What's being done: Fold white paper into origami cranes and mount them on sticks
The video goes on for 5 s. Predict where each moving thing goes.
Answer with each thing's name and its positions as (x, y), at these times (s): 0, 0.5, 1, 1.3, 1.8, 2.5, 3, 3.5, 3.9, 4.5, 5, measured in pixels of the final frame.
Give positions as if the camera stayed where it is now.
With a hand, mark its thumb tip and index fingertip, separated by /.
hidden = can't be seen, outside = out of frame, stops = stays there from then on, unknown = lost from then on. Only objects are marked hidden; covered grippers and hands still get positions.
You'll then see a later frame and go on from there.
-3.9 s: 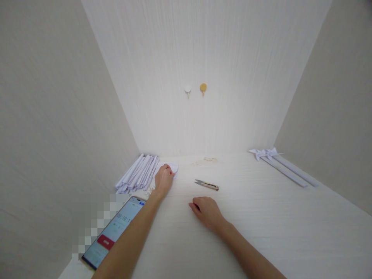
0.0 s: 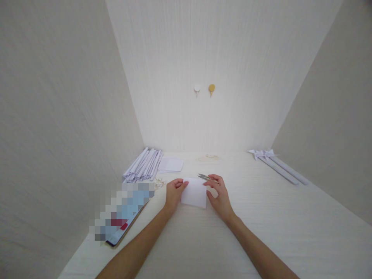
white square paper sheet: (194, 192) (195, 194) (198, 190) (200, 188) (198, 192) (199, 195) (197, 195) (196, 198) (200, 199) (207, 206) (206, 205)
left hand: (190, 182)/(187, 183) (196, 189)/(194, 190) (190, 180)/(195, 186) (198, 187)/(200, 185) (197, 185)/(199, 186) (201, 188)/(197, 188) (205, 193)/(201, 189) (203, 191)/(200, 188) (208, 198)/(206, 193) (215, 211)/(213, 198) (214, 210)/(212, 195)
right hand: (209, 190)/(203, 185) (198, 200)/(198, 202) (203, 188)/(204, 195) (202, 187)/(204, 192) (206, 184)/(206, 182) (203, 189)/(206, 193) (200, 193)/(206, 198) (198, 196)/(203, 199) (205, 186)/(203, 185) (202, 189)/(203, 192) (202, 189)/(202, 192)

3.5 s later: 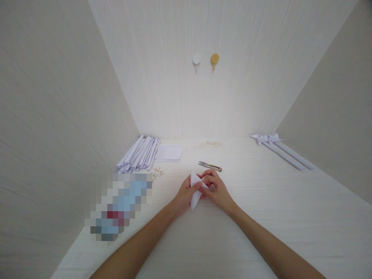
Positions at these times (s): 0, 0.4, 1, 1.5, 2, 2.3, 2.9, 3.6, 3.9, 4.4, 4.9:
white square paper sheet: (196, 188) (201, 189) (209, 196) (208, 196) (208, 192) (208, 192) (208, 192) (210, 189) (207, 179) stops
left hand: (205, 181)/(201, 178) (210, 189)/(207, 182) (218, 202)/(214, 188) (217, 200)/(214, 184) (211, 200)/(213, 181) (211, 199)/(212, 182) (210, 199)/(213, 185) (212, 198)/(210, 180) (203, 181)/(199, 171) (196, 179)/(198, 172) (192, 175)/(195, 172)
right hand: (199, 186)/(205, 189) (206, 175)/(204, 175) (203, 180)/(204, 182) (203, 180)/(203, 182) (204, 179)/(203, 181) (206, 180)/(205, 180) (207, 181)/(207, 182) (212, 172)/(214, 175) (219, 165)/(220, 171) (217, 168)/(219, 173) (217, 168)/(219, 173)

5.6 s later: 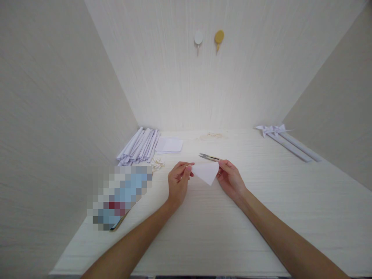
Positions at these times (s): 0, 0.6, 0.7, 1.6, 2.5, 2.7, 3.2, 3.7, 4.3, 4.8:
white square paper sheet: (207, 172) (206, 172) (206, 172) (205, 171) (202, 170) (202, 170) (204, 171) (203, 172) (209, 171) (209, 180)
left hand: (191, 166)/(197, 171) (190, 166)/(195, 166) (190, 165)/(195, 166) (188, 163)/(194, 165) (188, 161)/(190, 164) (189, 161)/(189, 164) (190, 161)/(191, 163) (190, 162)/(194, 165) (198, 167)/(197, 167) (205, 177)/(203, 183)
right hand: (219, 161)/(222, 165) (219, 161)/(222, 165) (219, 161)/(222, 165) (218, 160)/(221, 167) (217, 160)/(219, 166) (216, 160)/(218, 166) (216, 160)/(218, 164) (216, 159)/(216, 165) (220, 159)/(222, 163) (208, 166)/(211, 169)

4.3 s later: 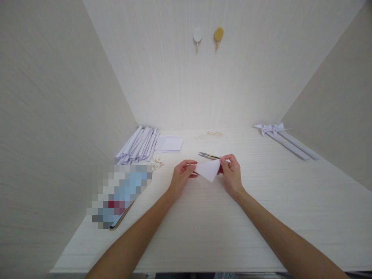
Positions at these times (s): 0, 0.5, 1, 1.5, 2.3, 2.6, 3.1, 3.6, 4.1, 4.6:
white square paper sheet: (209, 170) (209, 178) (208, 182) (208, 180) (214, 176) (214, 177) (235, 165) (209, 183) (212, 180) (217, 166)
left hand: (197, 165)/(197, 166) (204, 176)/(203, 181) (206, 175)/(204, 182) (206, 172)/(200, 182) (205, 173)/(199, 187) (206, 175)/(198, 188) (205, 180)/(193, 189) (204, 173)/(200, 182) (207, 175)/(201, 184) (197, 166)/(195, 176)
right hand: (220, 157)/(221, 162) (208, 165)/(211, 167) (207, 166)/(206, 174) (210, 163)/(209, 172) (220, 158)/(217, 168) (218, 159)/(216, 168) (240, 151)/(239, 163) (212, 163)/(215, 174) (214, 161)/(214, 172) (228, 153)/(222, 160)

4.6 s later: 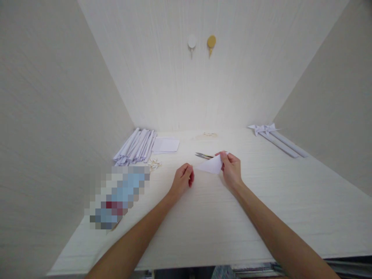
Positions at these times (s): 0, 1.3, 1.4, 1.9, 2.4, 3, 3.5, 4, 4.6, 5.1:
white square paper sheet: (213, 165) (203, 168) (204, 169) (196, 163) (202, 167) (196, 163) (201, 160) (197, 163) (217, 153) (201, 165)
left hand: (194, 166)/(192, 176) (208, 177)/(198, 192) (209, 178)/(197, 191) (201, 171)/(195, 187) (208, 178)/(195, 191) (201, 172)/(194, 187) (195, 164)/(193, 176) (197, 167)/(188, 182) (171, 155)/(168, 169) (203, 172)/(195, 187)
right hand: (222, 152)/(217, 159) (203, 167)/(211, 178) (206, 164)/(210, 173) (227, 151)/(230, 157) (206, 166)/(217, 178) (222, 154)/(225, 170) (205, 163)/(210, 178) (202, 165)/(211, 182) (219, 155)/(227, 172) (203, 166)/(215, 182)

